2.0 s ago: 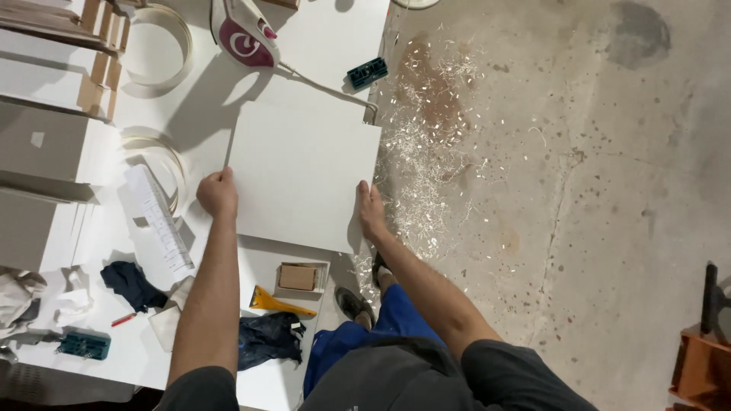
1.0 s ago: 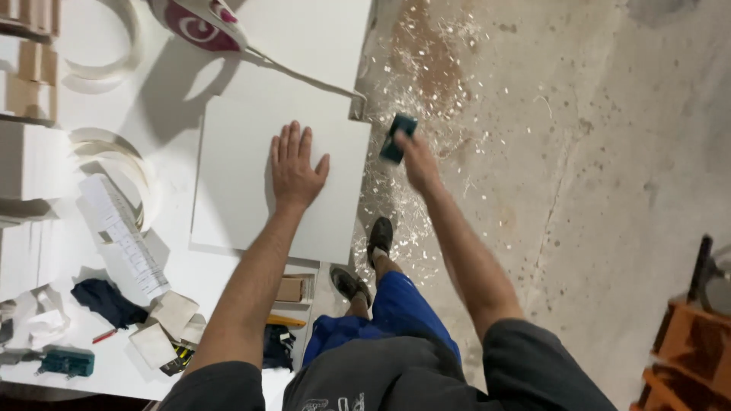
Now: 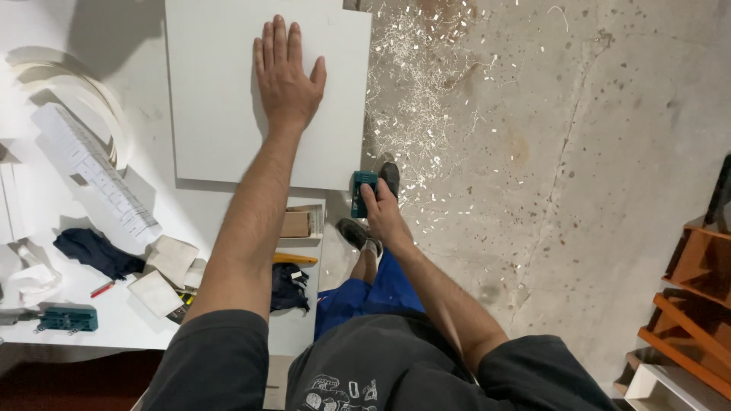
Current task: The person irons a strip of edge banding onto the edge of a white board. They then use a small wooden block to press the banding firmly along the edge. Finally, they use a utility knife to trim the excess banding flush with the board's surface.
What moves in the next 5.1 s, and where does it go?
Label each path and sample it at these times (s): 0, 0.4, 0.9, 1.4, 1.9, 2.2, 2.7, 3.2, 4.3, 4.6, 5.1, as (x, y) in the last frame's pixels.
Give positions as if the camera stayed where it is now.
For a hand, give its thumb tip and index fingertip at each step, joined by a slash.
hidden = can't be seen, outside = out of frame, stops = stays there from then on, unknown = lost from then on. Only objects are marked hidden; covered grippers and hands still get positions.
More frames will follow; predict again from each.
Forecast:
teal edge banding trimmer: (364, 194) (367, 162) outside outside hidden hidden hidden hidden hidden hidden hidden
small wooden sanding block: (298, 223) (298, 223) (298, 223) (298, 223) (298, 223) (304, 214) (384, 195) (360, 176) (354, 169) (362, 38) (360, 89)
left hand: (321, 57)/(294, 23) (325, 54)/(296, 15) (328, 58)/(309, 18) (326, 55)/(310, 18) (322, 60)/(306, 25) (323, 63)/(307, 30) stops
right hand: (364, 187)/(360, 191) (368, 152)/(366, 159) outside outside (308, 224)/(302, 207) (278, 238)/(269, 213) (403, 179)/(385, 167) (361, 194)/(365, 174) (361, 162)/(360, 143) (368, 58)/(373, 36) (374, 90)/(358, 93)

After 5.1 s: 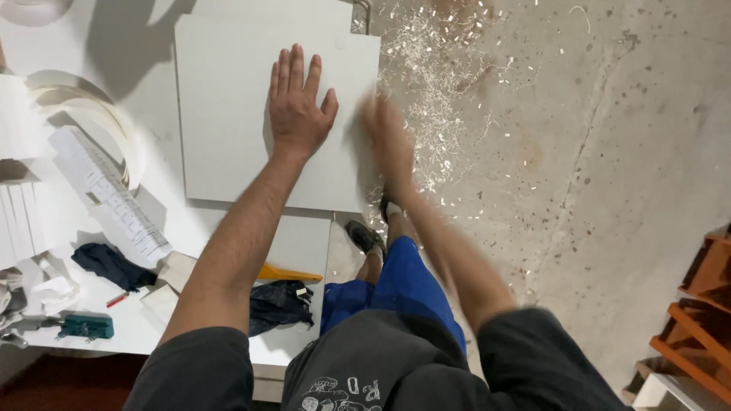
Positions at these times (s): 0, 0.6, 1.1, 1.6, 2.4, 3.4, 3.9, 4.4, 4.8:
small wooden sanding block: (369, 111) (308, 237) (308, 237) (308, 237) (308, 237) (308, 237) (308, 237) (297, 239) (350, 226)
yellow blade scraper: (282, 274) (322, 258) (355, 244) (354, 224) (378, 89) (468, 164) (288, 276) (289, 262) (289, 262)
left hand: (332, 91)/(317, 56) (327, 91)/(316, 59) (329, 91)/(317, 58) (329, 91)/(317, 58) (330, 90)/(320, 58) (502, 94)/(487, 97) (307, 94)/(287, 97) (306, 112)/(291, 87) (307, 112)/(293, 85)
right hand: (382, 117)/(366, 117) (266, 290)/(265, 274) (355, 246)/(350, 241) (354, 220)/(352, 221) (380, 82)/(376, 82) (470, 178)/(470, 159) (301, 280)/(285, 277) (304, 257)/(297, 241) (345, 231)/(340, 208)

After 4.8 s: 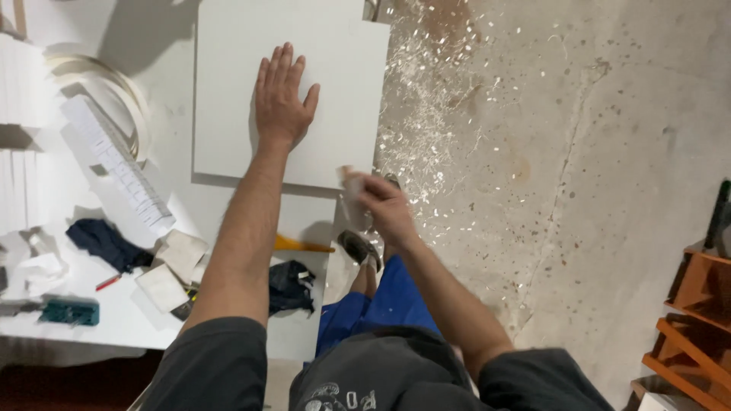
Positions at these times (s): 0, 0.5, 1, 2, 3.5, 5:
small wooden sanding block: (354, 199) (379, 176) (382, 59) (382, 71) (369, 138) (297, 212)
left hand: (315, 84)/(303, 57) (312, 81)/(301, 53) (321, 87)/(313, 56) (322, 84)/(312, 53) (319, 84)/(310, 55) (297, 74)/(289, 53)
right hand: (351, 200)/(346, 178) (375, 195)/(382, 175) (385, 87)/(390, 66) (380, 84)/(382, 65) (361, 141)/(365, 123) (328, 158)/(314, 118)

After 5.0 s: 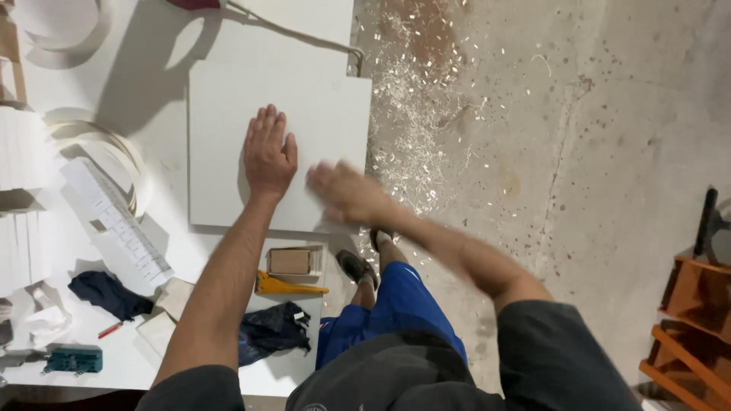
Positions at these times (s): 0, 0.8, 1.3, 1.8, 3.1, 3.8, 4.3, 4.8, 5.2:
small wooden sanding block: (292, 261) (292, 261) (292, 261) (292, 261) (292, 261) (367, 228) (366, 169) (373, 61) (362, 124)
left hand: (291, 133)/(282, 113) (294, 133)/(283, 114) (294, 132)/(283, 113) (295, 133)/(285, 114) (294, 133)/(284, 113) (295, 133)/(283, 112) (299, 133)/(285, 110) (305, 135)/(287, 110) (305, 135)/(287, 111)
right hand: (322, 211)/(308, 173) (342, 262)/(348, 249) (361, 213)/(368, 197) (360, 155)/(373, 140) (362, 225)/(369, 210) (359, 244)/(355, 224) (370, 192)/(368, 175) (369, 98)/(367, 81) (362, 171)/(359, 157)

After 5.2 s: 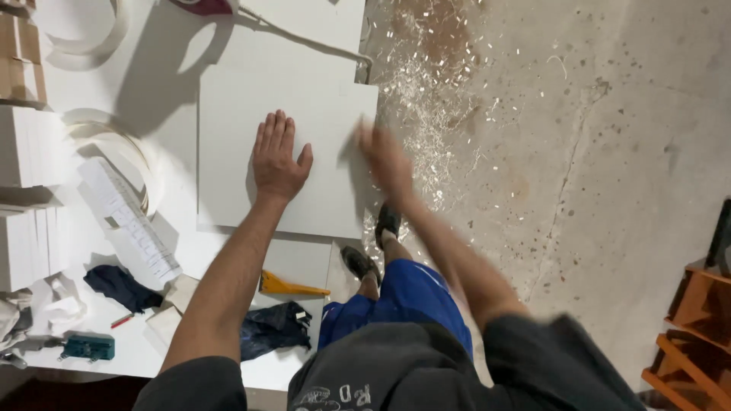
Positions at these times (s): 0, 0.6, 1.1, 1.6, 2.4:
small wooden sanding block: (364, 131) (367, 74) (288, 252) (293, 262) (293, 262)
right hand: (363, 177)/(360, 163) (372, 94)/(364, 94) (291, 262)/(283, 251) (363, 63)/(391, 43) (361, 214)/(354, 218)

